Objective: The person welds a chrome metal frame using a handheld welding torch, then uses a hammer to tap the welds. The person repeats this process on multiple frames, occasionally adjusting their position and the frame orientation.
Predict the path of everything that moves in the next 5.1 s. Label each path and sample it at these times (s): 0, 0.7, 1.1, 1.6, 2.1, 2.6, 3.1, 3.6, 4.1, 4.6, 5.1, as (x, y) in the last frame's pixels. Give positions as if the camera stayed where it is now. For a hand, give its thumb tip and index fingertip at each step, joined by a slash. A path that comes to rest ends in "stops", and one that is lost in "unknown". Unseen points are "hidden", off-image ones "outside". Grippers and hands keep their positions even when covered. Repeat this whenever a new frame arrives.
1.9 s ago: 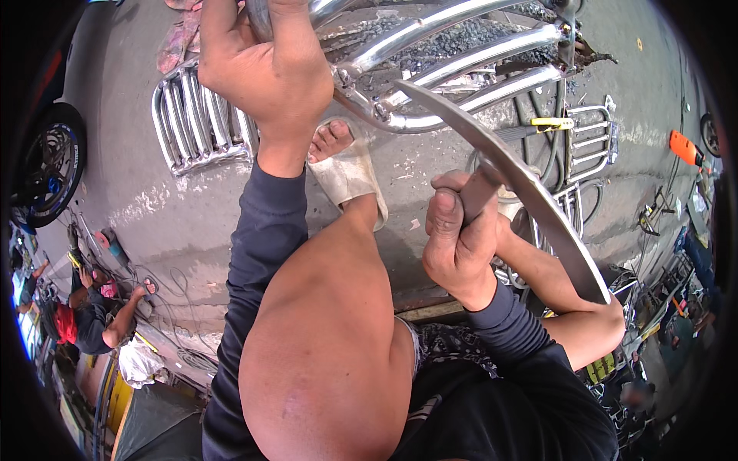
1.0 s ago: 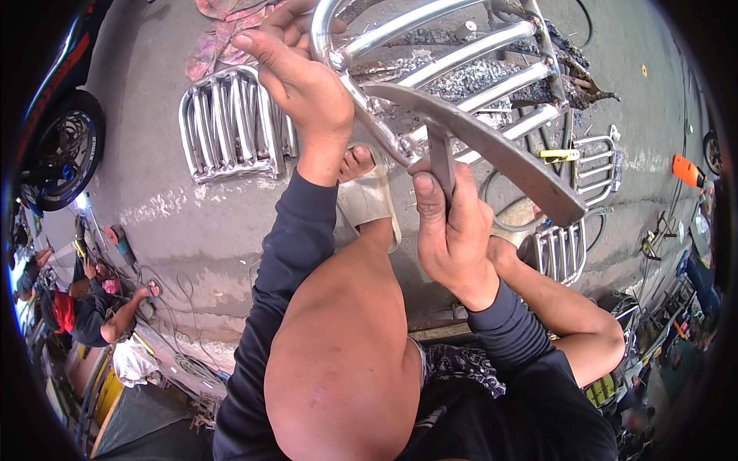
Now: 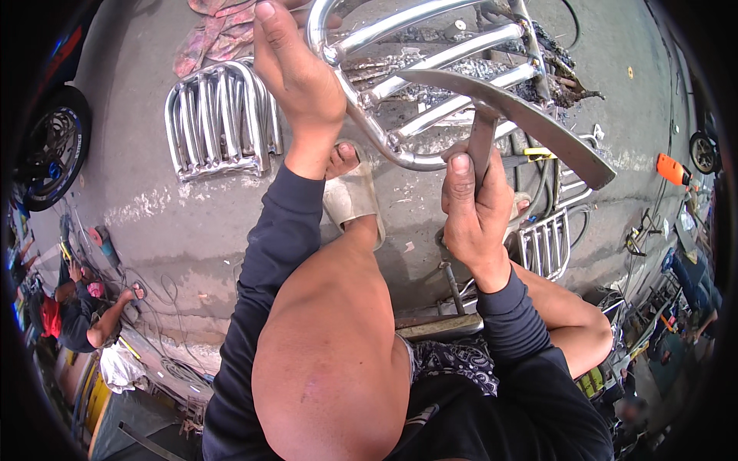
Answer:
chrome tube rack frame: (429, 60) (571, 76) (454, 60) (453, 63) (466, 59) (476, 44) (480, 54) (471, 60) (481, 56) (566, 23) outside
metal chipping hammer: (485, 121) (604, 247) (554, 206) (440, 151) (478, 118) (462, 12) (444, 8) (510, 233) (429, 176) (420, 186) (420, 186)
yellow welding electrode holder: (537, 153) (537, 153) (537, 153) (537, 153) (537, 153) (537, 153) (537, 153) (537, 153) (537, 153) (535, 149) (632, 208)
left hand: (262, 18)/(310, 2) (493, 140)/(538, 203) (402, 136)/(418, 141) (398, 139)/(397, 134) (413, 143)/(405, 129) (410, 135)/(406, 125) (409, 137)/(407, 127) (420, 141)/(405, 119) (483, 170)/(498, 129) (514, 135)/(508, 112) outside
right hand: (447, 160)/(446, 152) (587, 247)/(569, 240) (523, 220)/(507, 208) (431, 193)/(432, 167) (461, 160)/(451, 151) (443, 55)/(458, 68) (435, 59)/(454, 70) (490, 234)/(474, 237) (421, 192)/(430, 179) (525, 138)/(505, 147) (620, 202)/(608, 195)

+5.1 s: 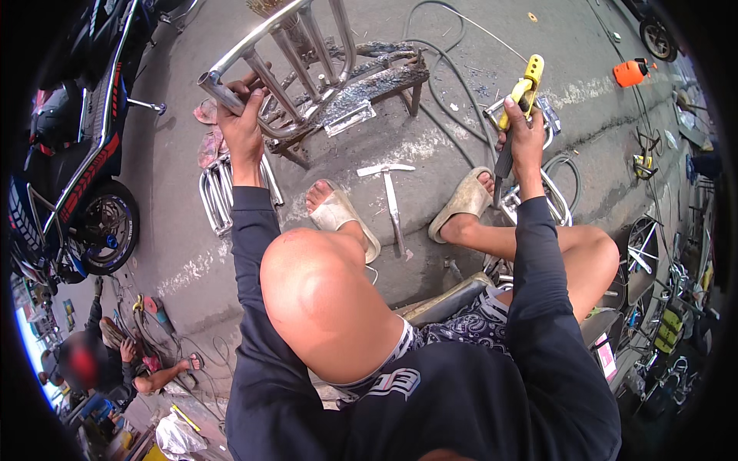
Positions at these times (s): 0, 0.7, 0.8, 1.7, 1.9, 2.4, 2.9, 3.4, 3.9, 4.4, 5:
chrome tube rack frame: (288, 60) (295, 67) (298, 67) (340, 77) (325, 75) (314, 84) (295, 82) (291, 113) (296, 113) (292, 111) (272, 108)
yellow welding electrode holder: (521, 97) (478, 139) (477, 144) (468, 178) (475, 171) (434, 165) (444, 164) (443, 169) (439, 163) (445, 164) (475, 173)
left hand: (260, 89)/(247, 86) (262, 72)/(257, 35) (266, 71)/(261, 38) (312, 76)/(290, 67) (293, 71)/(271, 71) (285, 76)/(259, 85) (255, 62)/(247, 85) (249, 102)/(253, 119) (249, 105)/(255, 124) (248, 107)/(250, 126) (237, 100)/(237, 119)
right hand: (507, 100)/(511, 109) (445, 186)/(493, 127) (443, 189)/(492, 128) (434, 200)/(479, 118) (436, 195)/(482, 117) (411, 192)/(452, 120) (415, 194)/(459, 123) (414, 201)/(451, 132) (416, 199)/(452, 127) (416, 197)/(448, 127) (408, 203)/(439, 126)

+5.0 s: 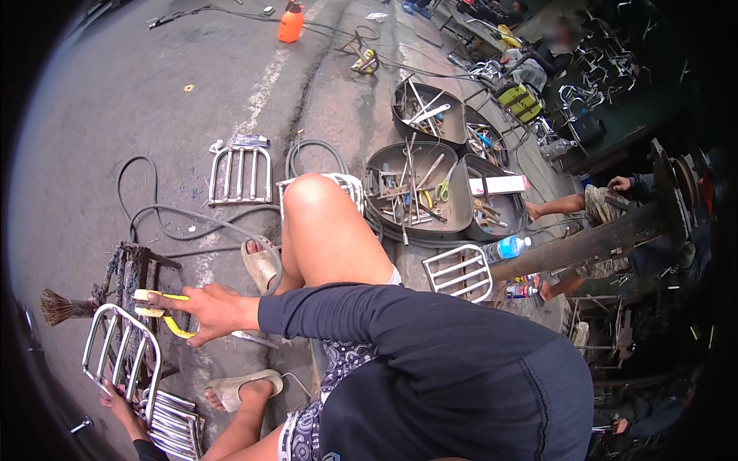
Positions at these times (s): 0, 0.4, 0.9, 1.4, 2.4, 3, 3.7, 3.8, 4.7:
chrome tube rack frame: (122, 360) (125, 353) (123, 359) (126, 354) (129, 353) (135, 354) (144, 359) stops
yellow welding electrode holder: (165, 311) (168, 312) (164, 292) (168, 288) (168, 301) (170, 312) (160, 311) (166, 306) (164, 302)
left hand: (104, 377)/(118, 387) (109, 377)/(122, 387) (106, 378)/(119, 386) (107, 376)/(122, 386) (110, 376)/(126, 384) (121, 380)/(139, 390) (137, 391)/(154, 391) (140, 390)/(155, 393) (138, 391)/(153, 397)
right hand: (201, 343)/(152, 294) (204, 345)/(161, 294) (183, 329)/(160, 261) (193, 325)/(159, 262) (199, 330)/(158, 282) (207, 336)/(162, 297) (193, 351)/(146, 290) (199, 350)/(151, 287) (198, 350)/(150, 283)

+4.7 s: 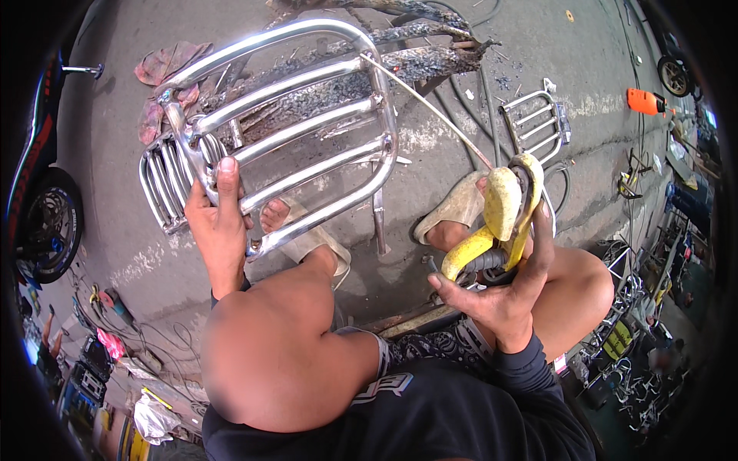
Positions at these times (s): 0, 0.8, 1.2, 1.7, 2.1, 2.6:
chrome tube rack frame: (288, 129) (291, 129) (291, 127) (291, 126) (283, 123) (267, 142)
yellow welding electrode holder: (503, 219) (504, 218) (507, 217) (520, 210) (498, 222) (518, 234)
left hand: (228, 159)/(234, 177) (232, 158)/(241, 178) (234, 159)/(240, 178) (232, 157)/(241, 174) (225, 162)/(232, 168) (213, 178)/(215, 193)
right hand: (434, 279)/(539, 202) (438, 274)/(544, 204) (435, 278)/(541, 200) (454, 265)/(552, 197) (432, 267)/(524, 209) (437, 288)/(543, 223)

